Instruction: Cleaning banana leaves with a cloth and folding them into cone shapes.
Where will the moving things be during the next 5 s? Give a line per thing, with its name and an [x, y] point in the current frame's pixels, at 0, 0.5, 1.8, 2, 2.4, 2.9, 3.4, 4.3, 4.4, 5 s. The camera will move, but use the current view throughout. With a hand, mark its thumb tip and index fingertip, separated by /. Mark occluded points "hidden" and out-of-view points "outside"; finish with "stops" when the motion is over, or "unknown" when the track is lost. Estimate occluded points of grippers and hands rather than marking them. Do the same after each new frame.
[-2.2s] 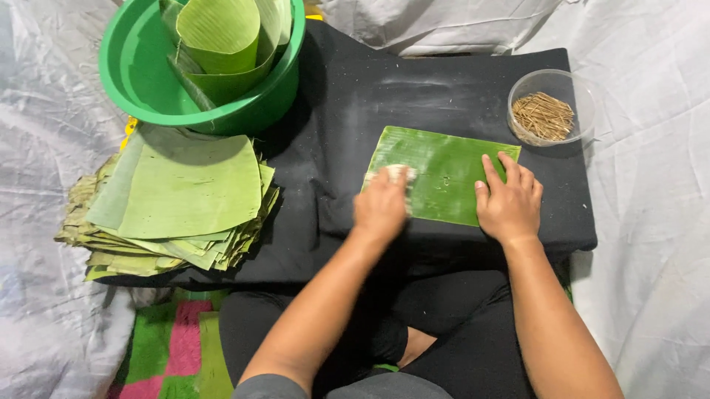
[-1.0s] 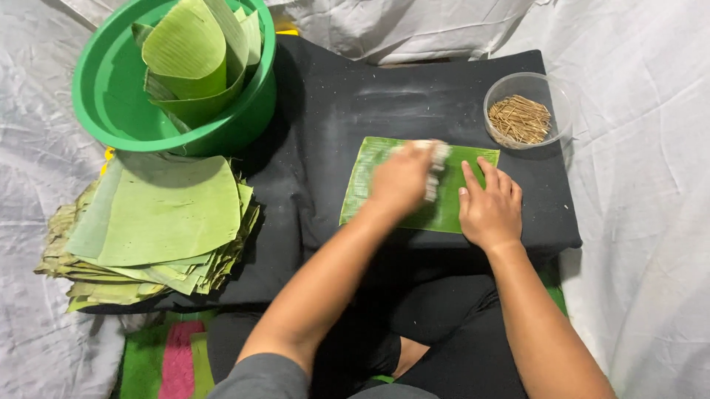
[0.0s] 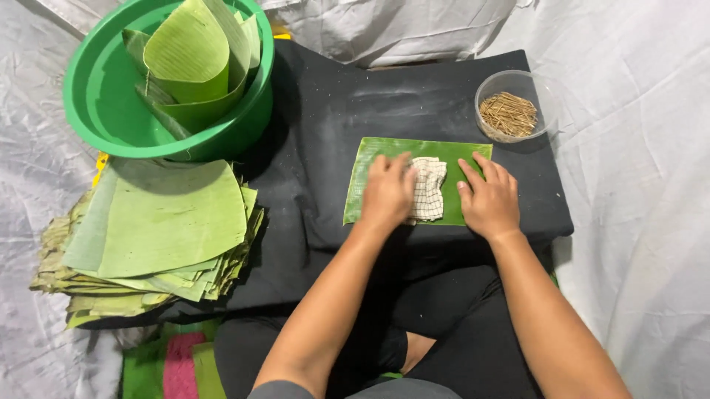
white checkered cloth: [425, 188] [417, 185] [494, 172] [418, 172] [483, 163] [407, 165] [460, 150] [449, 167] [408, 190] [504, 180]
left hand: [414, 173]/[407, 156] [366, 189]/[363, 170] [361, 197]/[367, 185] [361, 198]/[367, 184] [361, 199]/[368, 186] [361, 203]/[370, 192] [361, 204]/[369, 191] [366, 197]/[367, 190] stops
right hand: [461, 185]/[461, 164] [379, 196]/[386, 167] [478, 184]/[479, 164] [407, 188]/[402, 167] [472, 173]/[470, 150] [394, 177]/[392, 157] [451, 156]/[445, 143] [434, 176]/[431, 161] [394, 204]/[390, 185] [498, 185]/[499, 169]

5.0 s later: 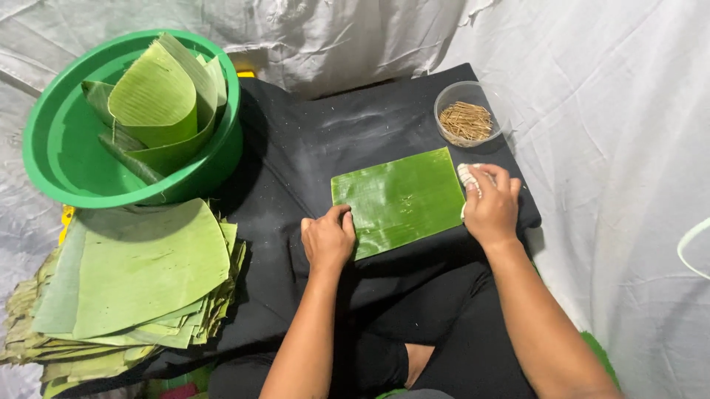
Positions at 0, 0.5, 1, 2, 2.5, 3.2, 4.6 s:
white checkered cloth: [475, 183] [410, 196] [410, 177] [354, 183] [428, 156] [437, 182] [502, 204]
left hand: [347, 216]/[347, 211] [346, 216]/[347, 211] [346, 216]/[348, 212] [345, 215]/[345, 206] [344, 216]/[345, 207] [342, 215]/[344, 210] [337, 204]/[342, 209]
right hand: [470, 188]/[469, 173] [405, 211]/[396, 195] [411, 184]/[404, 175] [351, 201]/[344, 181] [423, 167]/[421, 149] [433, 195]/[426, 175] [416, 239]/[417, 211]

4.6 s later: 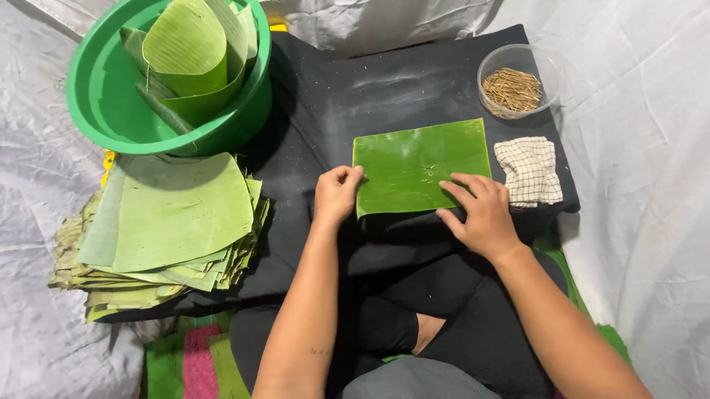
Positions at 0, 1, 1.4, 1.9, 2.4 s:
rectangular banana leaf piece: [422, 167] [427, 162] [415, 182] [416, 186] [418, 190]
left hand: [360, 172]/[364, 177] [340, 167]/[338, 162] [345, 172]/[341, 175] [355, 188]/[357, 181] [340, 191]/[362, 174]
right hand: [437, 213]/[440, 185] [501, 158]/[516, 145] [461, 160]/[478, 127] [464, 176]/[481, 132] [464, 160]/[462, 151]

